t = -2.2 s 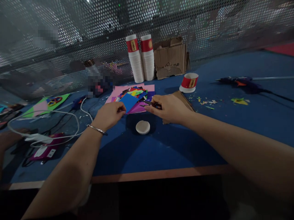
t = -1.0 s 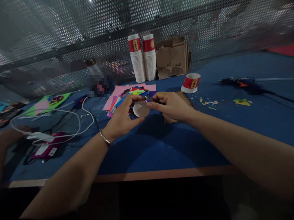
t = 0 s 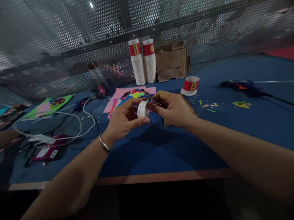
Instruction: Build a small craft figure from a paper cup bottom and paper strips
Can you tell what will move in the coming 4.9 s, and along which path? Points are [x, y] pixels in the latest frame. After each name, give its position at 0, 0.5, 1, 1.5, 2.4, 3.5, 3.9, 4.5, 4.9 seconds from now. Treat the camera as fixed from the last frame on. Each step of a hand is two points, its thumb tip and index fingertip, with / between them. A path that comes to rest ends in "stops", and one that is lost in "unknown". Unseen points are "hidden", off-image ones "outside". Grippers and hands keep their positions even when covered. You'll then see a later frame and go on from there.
white paper cup bottom: [143, 110] [137, 102] [137, 102] [137, 104] [138, 106] [136, 104] [139, 113] [145, 123] [146, 125]
dark-handled scissors: [155, 101] [151, 104] [151, 104] [151, 105] [152, 104] [151, 107] [154, 106] [155, 110] [156, 111]
left hand: [152, 121]/[146, 102] [145, 112]/[138, 94] [144, 112]/[140, 93] [144, 114]/[141, 95] [145, 116]/[141, 97] [144, 113]/[140, 97] [144, 113]/[145, 115] [150, 119]/[148, 123] [153, 121]/[148, 127]
right hand: [142, 107]/[153, 106] [142, 107]/[155, 115] [142, 106]/[154, 117] [143, 107]/[155, 116] [143, 108]/[157, 116] [141, 111]/[159, 117] [145, 113]/[157, 112] [147, 114]/[153, 117] [148, 121]/[152, 118]

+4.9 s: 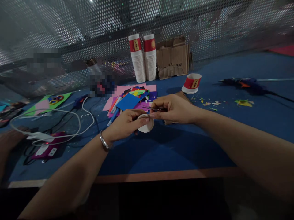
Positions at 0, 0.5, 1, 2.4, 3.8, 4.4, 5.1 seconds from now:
white paper cup bottom: [146, 123] [147, 125] [147, 125] [141, 108] [144, 113] [141, 109] [139, 105]
dark-handled scissors: [156, 109] [156, 108] [156, 105] [155, 107] [158, 94] [153, 98] [152, 101]
left hand: [153, 119]/[148, 126] [155, 123]/[149, 127] [154, 118]/[146, 127] [145, 110]/[143, 113] [150, 111]/[146, 115] [147, 110]/[145, 108] [146, 107]/[142, 107]
right hand: [148, 119]/[152, 116] [147, 119]/[154, 116] [147, 115]/[156, 115] [147, 114]/[154, 112] [151, 97]/[160, 104] [148, 97]/[158, 107] [147, 104]/[154, 108]

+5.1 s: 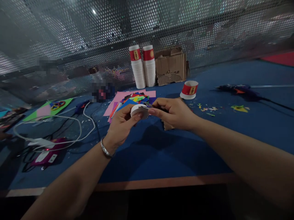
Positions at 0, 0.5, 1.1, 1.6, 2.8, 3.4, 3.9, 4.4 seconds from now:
white paper cup bottom: [139, 111] [138, 112] [137, 112] [136, 113] [134, 107] [135, 105] [135, 104] [132, 105]
left hand: [146, 113]/[142, 113] [145, 115]/[143, 114] [144, 116]/[142, 115] [143, 116]/[141, 118] [134, 111]/[138, 101] unknown
right hand: [147, 111]/[154, 114] [147, 117]/[154, 116] [147, 118]/[156, 117] [147, 118]/[157, 117] [143, 108]/[154, 120] [145, 107]/[154, 119] [145, 107]/[157, 119] [145, 108]/[160, 117]

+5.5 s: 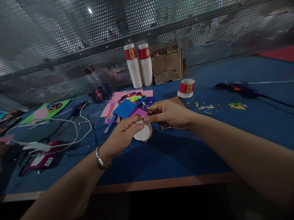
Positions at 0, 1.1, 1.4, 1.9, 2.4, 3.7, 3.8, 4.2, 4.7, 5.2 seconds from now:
white paper cup bottom: [143, 131] [132, 119] [133, 120] [135, 122] [136, 123] [136, 128] [136, 128] [142, 129] [136, 117] [143, 120]
dark-handled scissors: [150, 111] [150, 111] [150, 112] [152, 112] [153, 112] [154, 113] [154, 113] [148, 110] [158, 108] [163, 109]
left hand: [147, 123]/[147, 127] [138, 113]/[137, 116] [140, 114]/[136, 119] [141, 116]/[139, 120] [142, 117]/[139, 121] [143, 123]/[140, 126] [143, 123]/[140, 125] [148, 124]/[147, 128] [145, 121]/[140, 111] [150, 129]/[146, 114]
right hand: [141, 124]/[150, 120] [140, 115]/[155, 120] [138, 117]/[156, 120] [141, 118]/[154, 122] [143, 118]/[155, 121] [143, 120]/[157, 124] [143, 120]/[157, 124] [142, 114]/[158, 120] [153, 112]/[164, 115] [161, 114]/[167, 110]

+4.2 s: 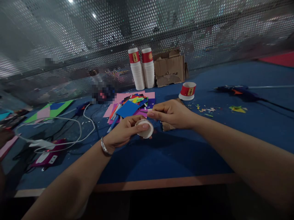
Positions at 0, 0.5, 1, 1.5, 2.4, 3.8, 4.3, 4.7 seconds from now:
white paper cup bottom: [145, 129] [139, 117] [145, 121] [144, 121] [144, 123] [138, 130] stops
dark-handled scissors: [152, 111] [160, 110] [165, 110] [166, 120] [168, 129] stops
blue paper square: [128, 109] [128, 109] [128, 109] [128, 109] [128, 109] [129, 108] [114, 102] [112, 101]
left hand: [151, 124]/[150, 128] [148, 122]/[143, 112] [152, 130]/[148, 115] [151, 129]/[148, 115] [152, 131]/[143, 119] [127, 112]/[123, 105] [110, 106]/[105, 102] [109, 107]/[105, 102]
right hand: [145, 115]/[160, 121] [155, 114]/[166, 117] [162, 115]/[169, 112] [158, 117]/[163, 119] [162, 119]/[167, 125] [162, 110]/[167, 113] [164, 107]/[167, 110] [163, 112]/[167, 115]

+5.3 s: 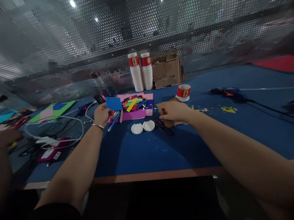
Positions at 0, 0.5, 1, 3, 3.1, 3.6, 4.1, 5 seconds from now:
dark-handled scissors: [164, 128] [164, 128] [164, 128] [180, 111] [180, 111] [176, 103] [173, 95] [174, 113]
brown cardboard piece: [172, 116] [172, 116] [172, 116] [172, 116] [174, 112] [168, 111] [163, 110] [151, 122]
left hand: [112, 110]/[110, 104] [130, 114]/[129, 109] [148, 131]/[145, 121] [144, 122]/[143, 122] [144, 122]/[142, 121] [143, 118]/[142, 118] [143, 108]/[140, 99] [141, 106]/[139, 106]
right hand: [160, 117]/[165, 116] [160, 111]/[164, 111] [153, 118]/[157, 119] [173, 106]/[179, 107] [174, 107]/[180, 108] [173, 100]/[177, 102] [173, 95]/[176, 95] [157, 95]/[161, 102]

